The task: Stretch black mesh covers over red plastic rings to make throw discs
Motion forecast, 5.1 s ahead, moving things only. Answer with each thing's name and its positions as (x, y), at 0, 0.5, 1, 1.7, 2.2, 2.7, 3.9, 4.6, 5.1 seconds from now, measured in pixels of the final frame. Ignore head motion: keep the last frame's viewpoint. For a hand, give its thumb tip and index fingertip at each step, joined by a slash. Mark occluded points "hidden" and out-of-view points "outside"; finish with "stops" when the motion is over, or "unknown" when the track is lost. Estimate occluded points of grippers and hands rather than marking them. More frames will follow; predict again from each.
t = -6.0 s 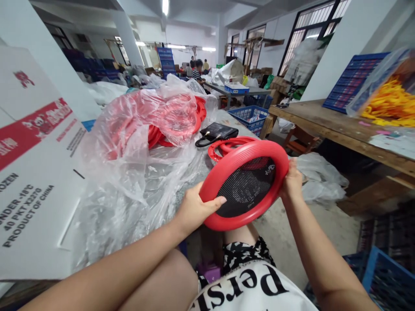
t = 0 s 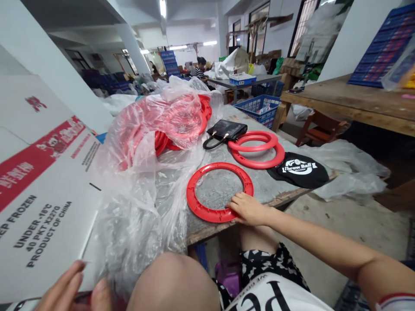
black mesh cover with white logo: (300, 169) (300, 169) (299, 166) (308, 148) (275, 158) (215, 192) (241, 208) (232, 207) (213, 187)
right hand: (231, 216)/(229, 207) (234, 218)/(226, 200) (281, 171)/(286, 168) (317, 136)/(315, 138) (282, 131)/(281, 136) (227, 217)/(227, 218) (247, 183)/(250, 188) (231, 209)/(230, 209) (215, 175)/(218, 175)

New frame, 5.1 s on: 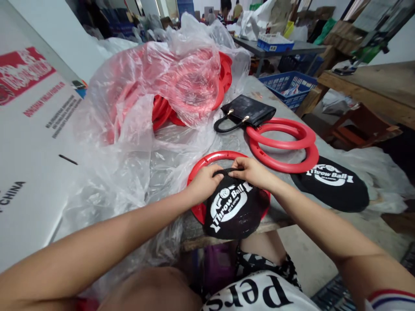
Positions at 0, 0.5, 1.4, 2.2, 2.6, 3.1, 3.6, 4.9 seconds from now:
red plastic ring: (227, 190) (227, 190) (225, 189) (224, 188) (225, 188) (225, 189) (218, 187) (218, 192)
black mesh cover with white logo: (232, 206) (224, 186) (222, 184) (222, 182) stops
left hand: (221, 177)/(226, 176) (215, 158)/(215, 161) (211, 154)/(212, 156) (209, 153)/(211, 154) (208, 153)/(210, 154) (209, 153)/(211, 154) (211, 152)/(213, 153) (224, 204)/(224, 206)
right hand: (228, 173)/(232, 173) (221, 154)/(223, 155) (219, 153)/(221, 155) (221, 151)/(221, 154) (222, 151)/(221, 154) (223, 151)/(222, 147) (236, 202)/(231, 198) (232, 203)/(230, 206)

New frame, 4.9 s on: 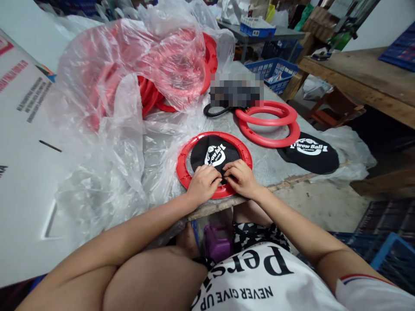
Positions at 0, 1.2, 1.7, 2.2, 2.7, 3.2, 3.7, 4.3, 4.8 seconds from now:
red plastic ring: (214, 165) (214, 164) (214, 164) (214, 164) (214, 164) (215, 163) (215, 164) (215, 173) (236, 175)
black mesh cover with white logo: (215, 157) (214, 161) (214, 161) (214, 161) (214, 161) (216, 160) (216, 161) (216, 169) (235, 173)
left hand: (220, 178)/(220, 180) (219, 190)/(219, 192) (219, 190)/(218, 194) (217, 190)/(214, 196) (217, 191)/(214, 196) (216, 192)/(216, 197) (204, 166)/(208, 165) (193, 183)/(187, 180) (211, 205)/(215, 199)
right hand: (227, 175)/(225, 178) (227, 186)/(229, 190) (226, 187)/(228, 190) (227, 188)/(229, 192) (228, 189)/(230, 193) (228, 189)/(230, 195) (238, 166)/(235, 168) (254, 155)/(255, 153) (255, 155)/(257, 149)

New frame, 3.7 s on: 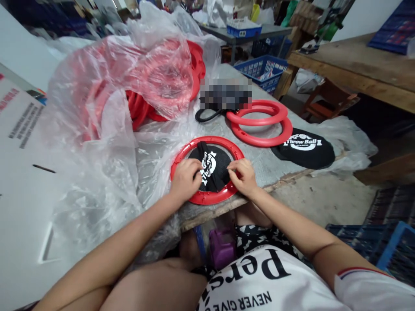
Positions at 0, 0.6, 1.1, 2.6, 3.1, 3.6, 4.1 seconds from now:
red plastic ring: (209, 170) (210, 179) (231, 179) (220, 190) stops
black mesh cover with white logo: (209, 167) (210, 174) (230, 177) (215, 181) (215, 177) stops
left hand: (197, 174)/(201, 172) (188, 191)/(182, 189) (206, 213)/(210, 206) (204, 174)/(208, 171) (210, 163)/(208, 161) (200, 161)/(202, 160) (200, 156)/(200, 158)
right hand: (231, 170)/(229, 172) (247, 157)/(249, 155) (250, 156)/(251, 150) (224, 170)/(223, 172) (217, 158)/(216, 156) (210, 156)/(209, 157) (206, 152)/(207, 154)

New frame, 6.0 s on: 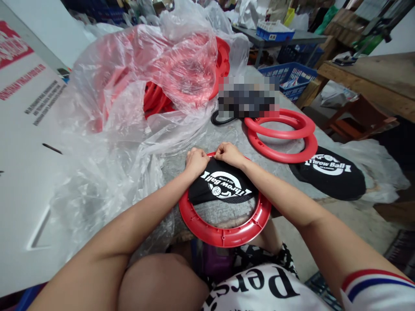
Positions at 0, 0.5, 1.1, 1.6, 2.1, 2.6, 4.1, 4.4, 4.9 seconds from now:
red plastic ring: (225, 200) (224, 200) (223, 200) (224, 200) (223, 200) (223, 200) (221, 200) (222, 196) (219, 190)
left hand: (206, 158)/(206, 161) (206, 157)/(206, 161) (207, 158)/(206, 161) (205, 158)/(206, 161) (205, 158)/(206, 161) (205, 158)/(206, 161) (221, 213)/(219, 208) (222, 249)/(217, 235) (226, 204)/(224, 190)
right hand: (217, 156)/(218, 159) (216, 159)/(217, 157) (216, 160)/(218, 157) (217, 159)/(218, 157) (216, 158)/(218, 157) (215, 159)/(218, 157) (231, 198)/(233, 197) (231, 196)/(232, 198) (235, 195)/(237, 199)

